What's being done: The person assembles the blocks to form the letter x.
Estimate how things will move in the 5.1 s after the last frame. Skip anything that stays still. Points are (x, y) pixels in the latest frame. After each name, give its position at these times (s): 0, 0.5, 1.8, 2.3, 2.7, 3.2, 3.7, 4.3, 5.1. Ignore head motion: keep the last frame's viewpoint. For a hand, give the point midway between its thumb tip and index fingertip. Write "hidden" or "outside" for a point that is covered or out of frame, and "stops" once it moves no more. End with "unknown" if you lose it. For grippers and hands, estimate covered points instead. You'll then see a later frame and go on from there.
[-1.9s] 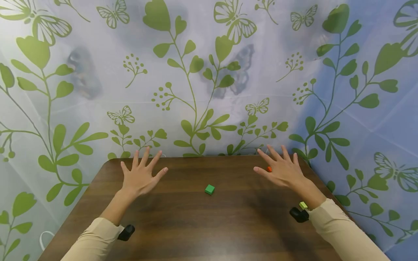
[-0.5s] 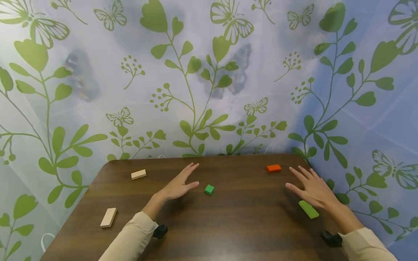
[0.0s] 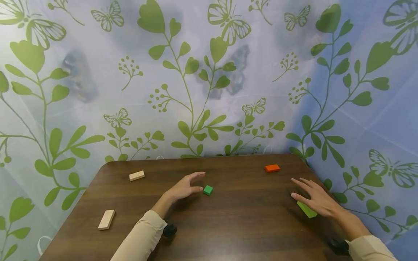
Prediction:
lime green block: (307, 210) (307, 210) (305, 207) (300, 202) (293, 198) (281, 198) (275, 197) (267, 196) (256, 198)
left hand: (207, 182) (211, 187) (211, 190) stops
right hand: (297, 187) (302, 195) (307, 210) (302, 204) (296, 201) (284, 200) (277, 199) (269, 199) (258, 200)

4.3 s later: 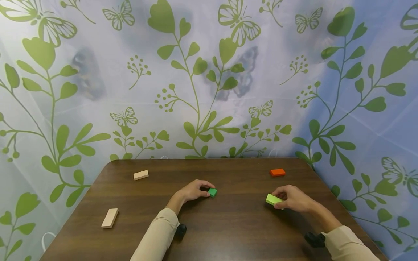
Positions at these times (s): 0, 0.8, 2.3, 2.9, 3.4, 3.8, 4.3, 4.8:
lime green block: (274, 201) (262, 202) (244, 202) (236, 200) (230, 198) (227, 197) (223, 196) (221, 196)
right hand: (275, 203) (264, 204) (245, 204) (238, 202) (232, 202) (229, 200) (224, 200) (223, 199)

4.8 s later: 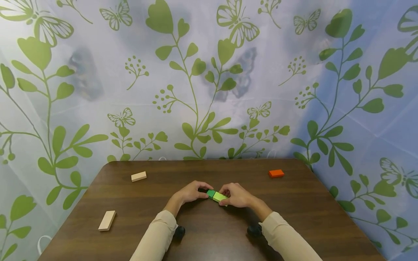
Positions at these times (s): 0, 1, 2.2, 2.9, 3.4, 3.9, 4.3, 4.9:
left hand: (214, 194) (214, 194) (199, 188) (152, 196) (114, 206) (107, 217) (109, 219) (107, 220)
right hand: (222, 201) (221, 201) (216, 190) (215, 194) stops

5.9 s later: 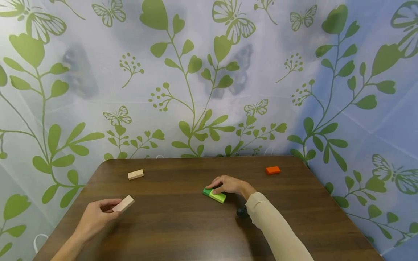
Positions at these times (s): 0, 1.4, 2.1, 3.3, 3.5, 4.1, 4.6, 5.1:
plain wooden block: (123, 205) (173, 201) (189, 202) (201, 200) stops
left hand: (123, 208) (173, 204) (190, 206) (203, 203) stops

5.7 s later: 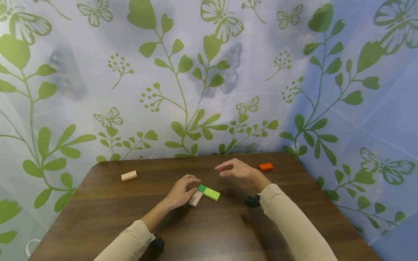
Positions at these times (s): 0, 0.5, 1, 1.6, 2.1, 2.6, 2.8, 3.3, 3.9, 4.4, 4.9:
orange block: (266, 167) (266, 167) (266, 167) (266, 167) (266, 167) (266, 167) (264, 167) (264, 168) (260, 167) (248, 166) (239, 169)
right hand: (220, 172) (233, 168) (242, 165) (254, 160) (263, 162) (265, 166) (266, 169) (266, 170) (262, 168) (251, 168) (243, 171)

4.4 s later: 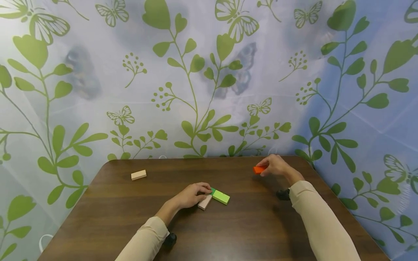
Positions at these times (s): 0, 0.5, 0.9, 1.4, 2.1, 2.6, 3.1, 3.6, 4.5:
orange block: (260, 170) (251, 172) (243, 176) (231, 179) (220, 182) (217, 182) stops
right hand: (263, 171) (253, 175) (245, 178) (233, 182) (223, 184) (219, 187) (217, 187) (217, 186) (220, 191)

